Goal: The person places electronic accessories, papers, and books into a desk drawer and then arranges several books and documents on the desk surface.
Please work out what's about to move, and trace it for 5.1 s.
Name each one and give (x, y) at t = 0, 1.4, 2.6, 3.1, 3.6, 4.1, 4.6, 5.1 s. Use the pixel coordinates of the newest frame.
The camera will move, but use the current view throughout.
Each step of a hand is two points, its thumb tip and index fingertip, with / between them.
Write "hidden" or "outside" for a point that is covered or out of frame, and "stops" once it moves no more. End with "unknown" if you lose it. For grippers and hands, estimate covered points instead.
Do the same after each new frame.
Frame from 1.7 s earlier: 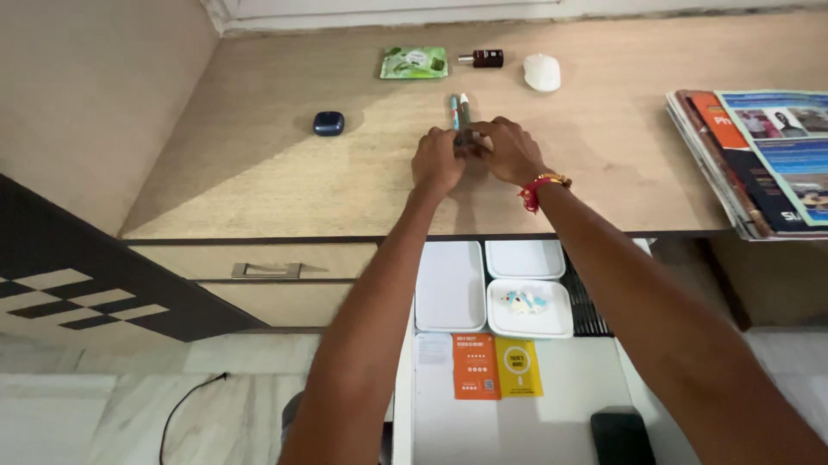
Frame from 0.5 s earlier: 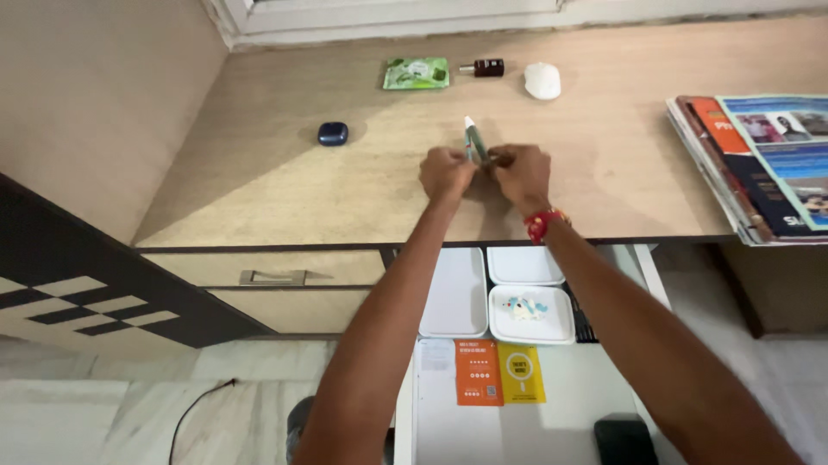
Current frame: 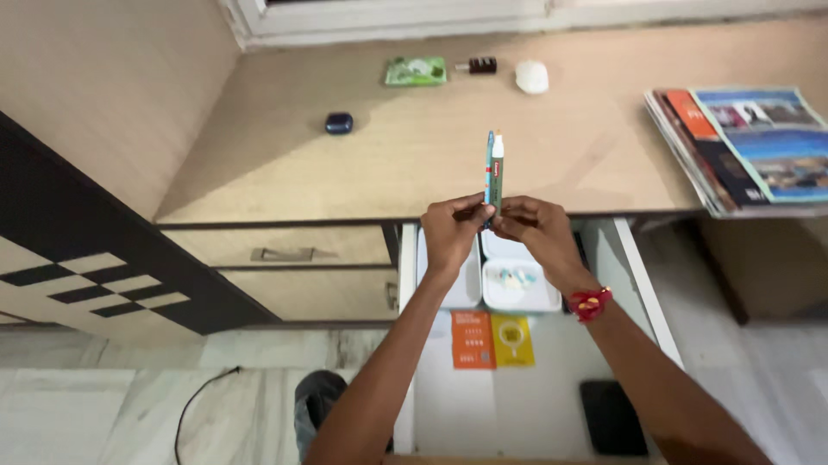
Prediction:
blue pen and green marker pair: (494, 176) (517, 305) (537, 371) (537, 376) (542, 377) (549, 375) (565, 399) (565, 399)
left hand: (491, 207)/(486, 192) (517, 325)/(510, 314) (541, 383)/(527, 392) (537, 383)/(526, 384) (538, 384)/(533, 387) (544, 382)/(531, 383) (520, 249)/(514, 252) (404, 174)/(404, 174)
right hand: (502, 223)/(496, 208) (517, 313)/(526, 325) (546, 373)/(556, 344) (542, 366)/(538, 339) (547, 366)/(546, 339) (553, 352)/(550, 327) (556, 268)/(556, 253) (476, 191)/(471, 177)

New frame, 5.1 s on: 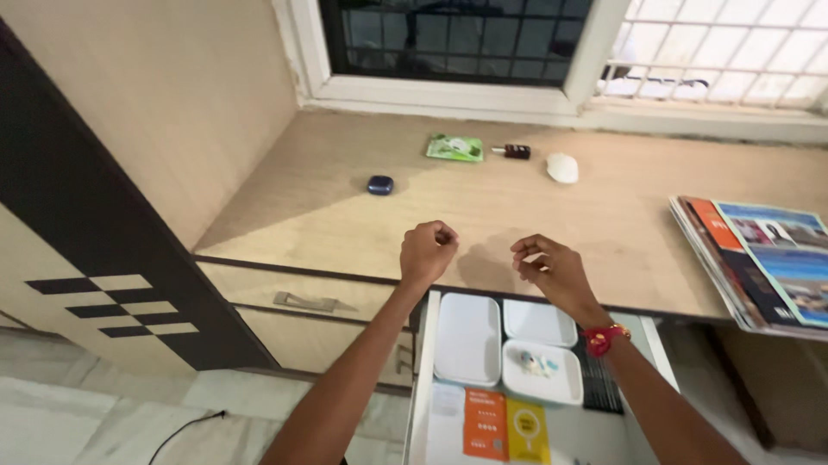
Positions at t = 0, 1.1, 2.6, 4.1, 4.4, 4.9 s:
green wipes packet: (455, 149) (455, 149) (499, 258) (490, 389) (478, 425) (466, 439)
left hand: (454, 242)/(453, 242) (453, 178)/(436, 175) (474, 264)/(461, 236) (464, 378)/(456, 366) (446, 410)/(446, 409) (442, 422)/(443, 418)
right hand: (518, 265)/(515, 252) (465, 171)/(462, 139) (522, 279)/(514, 262) (522, 385)/(518, 377) (512, 421)/(507, 411) (501, 441)/(501, 432)

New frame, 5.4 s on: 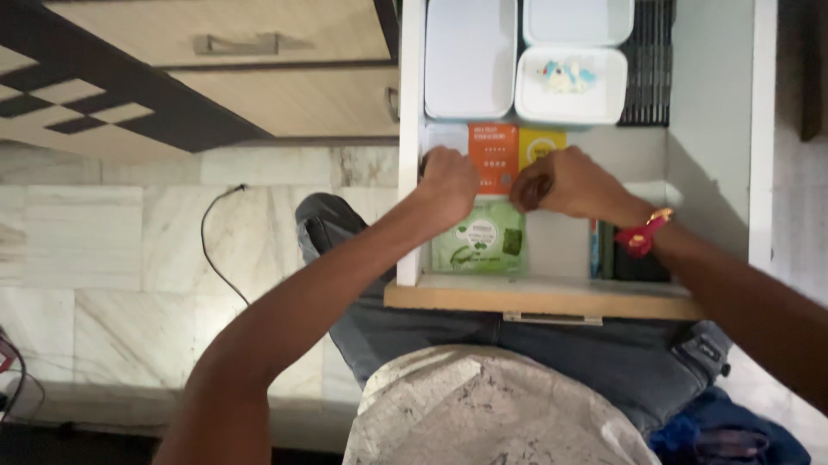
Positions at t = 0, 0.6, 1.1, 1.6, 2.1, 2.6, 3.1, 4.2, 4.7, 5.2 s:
green wipes packet: (479, 236) (524, 350) (524, 350) (524, 350) (524, 350) (524, 350) (524, 350) hidden hidden hidden
white desk drawer with wooden front: (576, 149) (576, 149) (576, 149) (576, 149) (596, 195) (601, 146) (613, 91) (583, 52) (576, 61) (569, 51)
left hand: (457, 197)/(454, 194) (484, 141)/(482, 135) (497, 188)/(486, 172) (493, 286)/(490, 273) (531, 352)/(505, 323) (517, 316)/(501, 309) (489, 198)/(506, 188) (507, 22)/outside (501, 14)/outside outside
right hand: (529, 204)/(519, 197) (557, 175)/(549, 162) (620, 222)/(611, 198) (630, 287)/(625, 271) (647, 365)/(640, 346) (633, 313)/(633, 300) (655, 204)/(661, 185) (654, 17)/outside (653, 6)/outside outside

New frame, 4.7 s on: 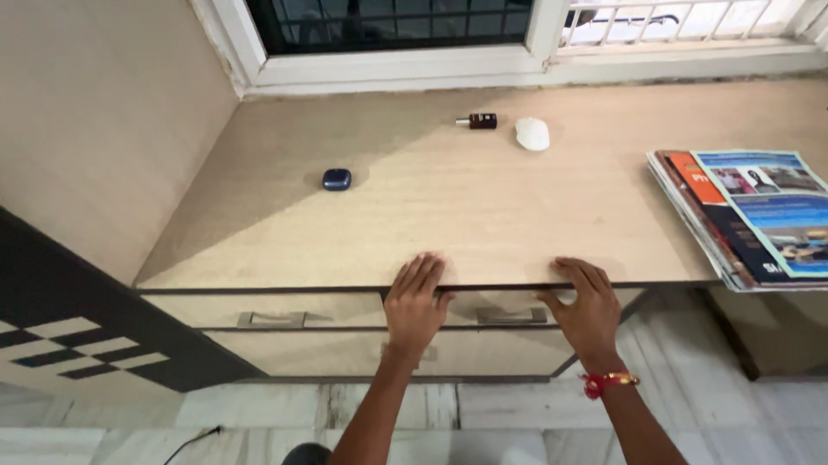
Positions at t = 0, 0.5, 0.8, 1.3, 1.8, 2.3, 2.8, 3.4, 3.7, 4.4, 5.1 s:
dark blue earbud case: (336, 180) (336, 180) (336, 180) (336, 180) (336, 180) (340, 172) (415, 125) (431, 102) (427, 100) (422, 91) (422, 91)
small dark bottle with silver nozzle: (480, 121) (480, 121) (480, 121) (480, 121) (480, 121) (480, 121) (473, 113) (466, 100) (465, 102) (464, 91) (464, 91)
white computer mouse: (532, 133) (532, 133) (532, 133) (532, 133) (532, 133) (532, 133) (505, 116) (498, 108) (494, 110) (492, 98) (492, 98)
blue flyer with photos: (774, 211) (774, 211) (774, 211) (774, 211) (774, 211) (774, 211) (774, 211) (774, 211) (774, 211) (774, 211) (689, 231)
left hand: (453, 291)/(440, 261) (454, 281)/(441, 251) (453, 281)/(439, 252) (441, 279)/(440, 263) (439, 266)/(439, 252) (377, 189)/(359, 169) (451, 137)/(430, 127) (460, 114)/(444, 100) (455, 121)/(443, 105) (505, 190)/(491, 177) (538, 224)/(529, 208)
right hand: (536, 291)/(555, 267) (540, 283)/(558, 258) (545, 285)/(565, 257) (527, 285)/(543, 271) (532, 279)/(547, 262) (500, 168)/(511, 126) (480, 126)/(484, 106) (472, 114)/(478, 95) (470, 114)/(483, 89) (646, 179)/(669, 156) (609, 246)/(611, 220)

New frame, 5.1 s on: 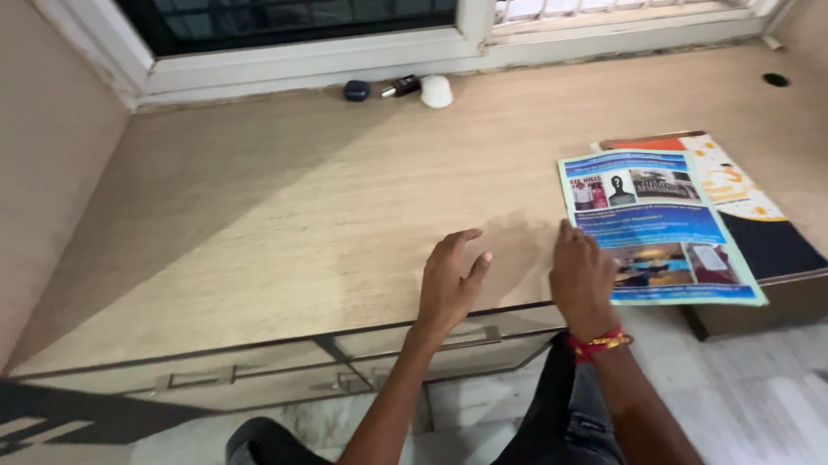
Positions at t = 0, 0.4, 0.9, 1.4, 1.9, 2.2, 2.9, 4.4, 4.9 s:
blue flyer with photos: (651, 225) (435, 276) (299, 278) (176, 285) (165, 255) (172, 209) (186, 160) (154, 161) (154, 161)
orange and navy Physics book: (737, 207) (737, 207) (737, 207) (737, 207) (737, 207) hidden hidden (627, 228) (434, 278)
left hand: (488, 255)/(477, 233) (480, 309)/(463, 259) (345, 308)/(318, 264) (213, 320)/(192, 272) (193, 286)/(177, 246) (198, 230)/(183, 202) (217, 178)/(194, 155) (395, 303)/(391, 282) (419, 268)/(398, 254)
right hand: (570, 259)/(570, 229) (514, 267)/(518, 235) (486, 278)/(490, 248) (493, 276)/(498, 245) (498, 271)/(501, 242) (498, 260)/(498, 231) (516, 246)/(520, 242) (615, 251)/(618, 250) (435, 311)/(434, 276)

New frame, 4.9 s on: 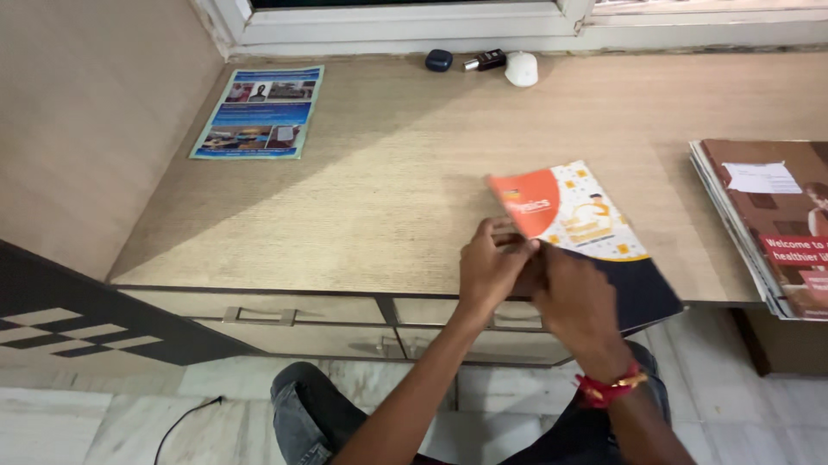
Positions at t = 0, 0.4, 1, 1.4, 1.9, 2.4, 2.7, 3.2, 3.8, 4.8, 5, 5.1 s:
orange and navy Physics book: (585, 243) (535, 240) (467, 221) (357, 224) (244, 228) (229, 217) (228, 215) (237, 220) stops
brown brochure with white label: (783, 220) (783, 220) (783, 220) (783, 220) (783, 220) (783, 220) (783, 220) (783, 220) (783, 220) outside outside outside
left hand: (534, 239)/(507, 224) (476, 239)/(475, 214) (399, 225)/(397, 190) (296, 229)/(294, 199) (185, 231)/(192, 206) (199, 216)/(190, 196) (224, 202)/(205, 179) (384, 177)/(387, 162) (582, 198)/(590, 190) (680, 226)/(674, 228) (629, 222)/(638, 222) (603, 219)/(612, 213)
right hand: (541, 286)/(543, 252) (555, 233)/(567, 210) (526, 218)/(517, 210) (415, 210)/(417, 201) (298, 218)/(305, 201) (287, 212)/(287, 201) (307, 213)/(307, 197) (523, 174)/(519, 162) (779, 241)/outside (684, 258)/(697, 235) (654, 254)/(670, 235) (689, 231)/(691, 214)

